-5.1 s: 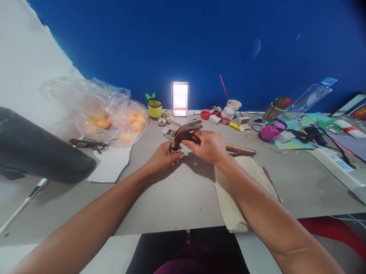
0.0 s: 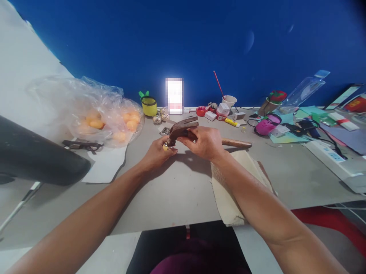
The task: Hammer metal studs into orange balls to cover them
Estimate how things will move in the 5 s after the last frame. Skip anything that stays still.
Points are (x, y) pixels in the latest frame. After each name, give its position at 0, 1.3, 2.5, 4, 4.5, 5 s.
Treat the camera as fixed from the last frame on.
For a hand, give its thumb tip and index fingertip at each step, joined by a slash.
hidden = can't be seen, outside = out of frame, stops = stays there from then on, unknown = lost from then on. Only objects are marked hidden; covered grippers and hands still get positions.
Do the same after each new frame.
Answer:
left hand: (177, 150)/(173, 147) (180, 152)/(174, 153) (180, 152)/(175, 152) (180, 154)/(175, 154) stops

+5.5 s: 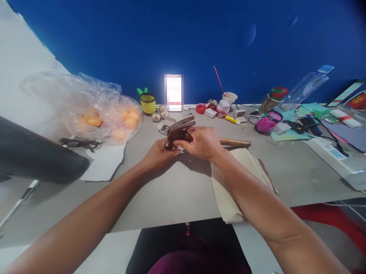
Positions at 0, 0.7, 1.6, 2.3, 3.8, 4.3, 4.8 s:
claw hammer with wooden handle: (194, 134) (194, 134) (195, 133) (198, 131) (236, 147) stops
orange ball with metal studs: (168, 146) (169, 147) (169, 145) (170, 144) (170, 143) (177, 147) (178, 145)
left hand: (179, 152)/(175, 153) (180, 152)/(175, 152) (178, 149)/(175, 148) (179, 148)/(173, 145) (180, 147)/(176, 144) (181, 152)/(182, 148) (179, 151)/(183, 144)
right hand: (175, 140)/(185, 137) (177, 139)/(187, 136) (177, 138)/(186, 136) (179, 135)/(188, 132) (207, 124)/(215, 124) (206, 126)/(212, 123) (200, 139)/(200, 140)

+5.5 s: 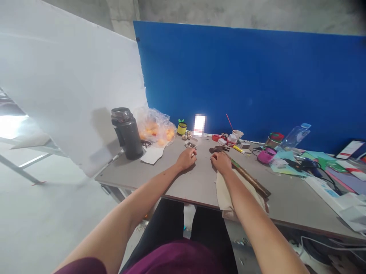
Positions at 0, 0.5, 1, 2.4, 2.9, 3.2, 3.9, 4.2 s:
orange ball with metal studs: (193, 154) (191, 154) (191, 155) (189, 153) (190, 153) (190, 153) (186, 146) (184, 147)
left hand: (193, 158)/(196, 156) (192, 158)/(195, 157) (191, 158)/(194, 157) (191, 154)/(192, 156) (191, 156)/(193, 154) (192, 156)/(193, 155) (191, 150)/(189, 145) (189, 151)/(188, 144)
right hand: (212, 158)/(211, 160) (212, 158)/(211, 160) (212, 159)/(211, 161) (211, 159)/(210, 161) (219, 153)/(217, 154) (224, 158)/(227, 158) (209, 145)/(210, 146) (193, 145)/(191, 144)

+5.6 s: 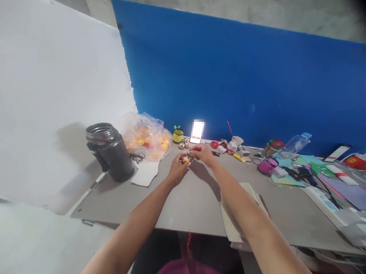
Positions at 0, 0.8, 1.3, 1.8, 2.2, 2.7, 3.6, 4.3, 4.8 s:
orange ball with metal studs: (185, 160) (189, 164) stops
left hand: (190, 164)/(188, 157) (192, 169)/(191, 160) (196, 166)/(191, 161) (196, 169)/(193, 165) (196, 169)/(194, 163) (196, 170)/(196, 165) (195, 170)/(195, 169) (194, 168)/(195, 167) (194, 169)/(195, 165)
right hand: (190, 153)/(190, 153) (197, 165)/(198, 165) (199, 163)/(198, 163) (196, 164)/(197, 166) (195, 166)/(196, 167) (195, 166)/(196, 167) (193, 167)/(196, 169) (194, 166)/(195, 168) (193, 162)/(197, 167)

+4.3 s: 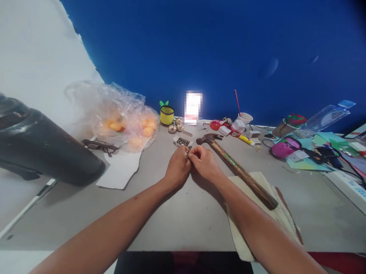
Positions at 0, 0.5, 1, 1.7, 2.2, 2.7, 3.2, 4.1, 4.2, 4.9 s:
claw hammer with wooden handle: (232, 163) (232, 163) (232, 163) (232, 163) (232, 163) (232, 163) (232, 163) (234, 162) (238, 162) (235, 154)
orange ball with metal studs: (187, 153) (184, 155) (185, 152) (191, 148) (191, 150) (193, 149) (191, 149) (184, 145) (183, 147) (181, 146)
left hand: (188, 158)/(189, 157) (189, 159)/(190, 154) (188, 160)/(190, 146) (186, 148)/(187, 146) (187, 151)/(187, 151) (192, 151)/(190, 150) (191, 149)/(192, 148) (184, 146)/(187, 143) (185, 147)/(187, 145) (187, 152)/(186, 145)
right hand: (188, 156)/(190, 158) (185, 152)/(192, 156) (189, 155)/(191, 152) (189, 156)/(187, 145) (189, 157)/(189, 148) (188, 156)/(190, 147) (188, 157)/(188, 148) (213, 147)/(216, 145) (216, 146)/(217, 143) (209, 140)/(206, 134)

